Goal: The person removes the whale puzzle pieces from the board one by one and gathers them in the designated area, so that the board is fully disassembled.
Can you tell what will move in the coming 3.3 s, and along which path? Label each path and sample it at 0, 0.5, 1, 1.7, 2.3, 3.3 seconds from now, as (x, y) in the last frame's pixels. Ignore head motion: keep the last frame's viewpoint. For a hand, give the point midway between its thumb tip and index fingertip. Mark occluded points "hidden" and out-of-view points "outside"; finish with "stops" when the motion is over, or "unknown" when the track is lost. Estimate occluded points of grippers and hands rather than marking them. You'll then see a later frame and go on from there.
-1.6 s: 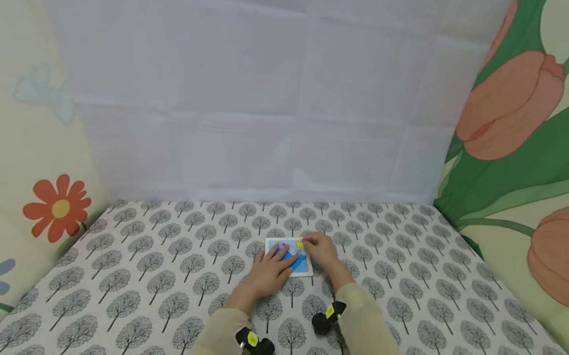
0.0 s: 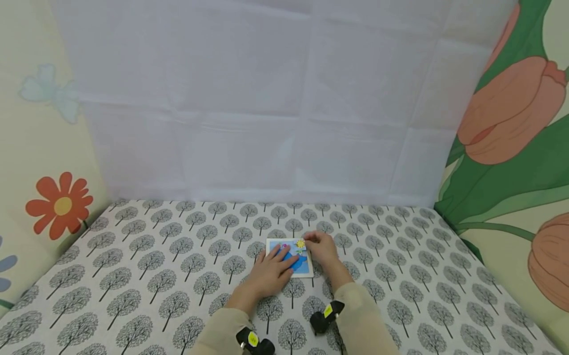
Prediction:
yellow sun puzzle piece: (300, 244) (301, 245) (302, 243) (311, 240) (327, 237) (359, 235)
right hand: (286, 238) (285, 237) (287, 238) (296, 234) (311, 231) (343, 230)

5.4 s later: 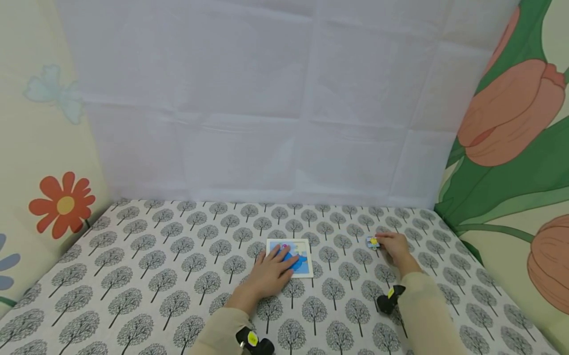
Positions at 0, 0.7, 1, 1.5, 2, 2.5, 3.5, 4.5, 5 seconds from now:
right hand: (357, 235) (359, 234) (359, 234) (361, 233) (351, 229) (318, 228) (282, 239) (279, 243) (279, 244)

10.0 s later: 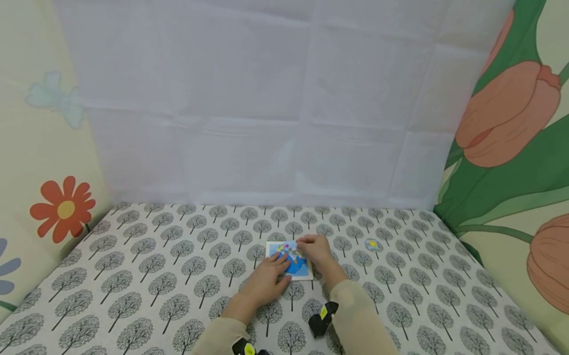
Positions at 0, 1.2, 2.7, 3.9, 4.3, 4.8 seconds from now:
puzzle piece with pink water spout: (289, 247) (314, 233) (357, 237) (355, 241) stops
right hand: (279, 241) (304, 228) (346, 233) (343, 238) stops

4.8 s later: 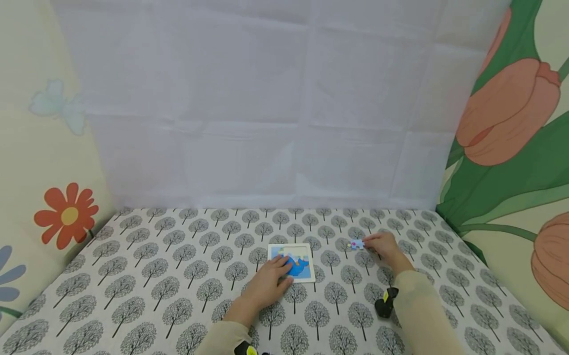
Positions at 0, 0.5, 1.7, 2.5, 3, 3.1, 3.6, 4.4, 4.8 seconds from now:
right hand: (344, 240) (344, 240) (346, 237) (323, 234) (292, 234) (287, 235) (270, 240) (266, 245) (265, 245)

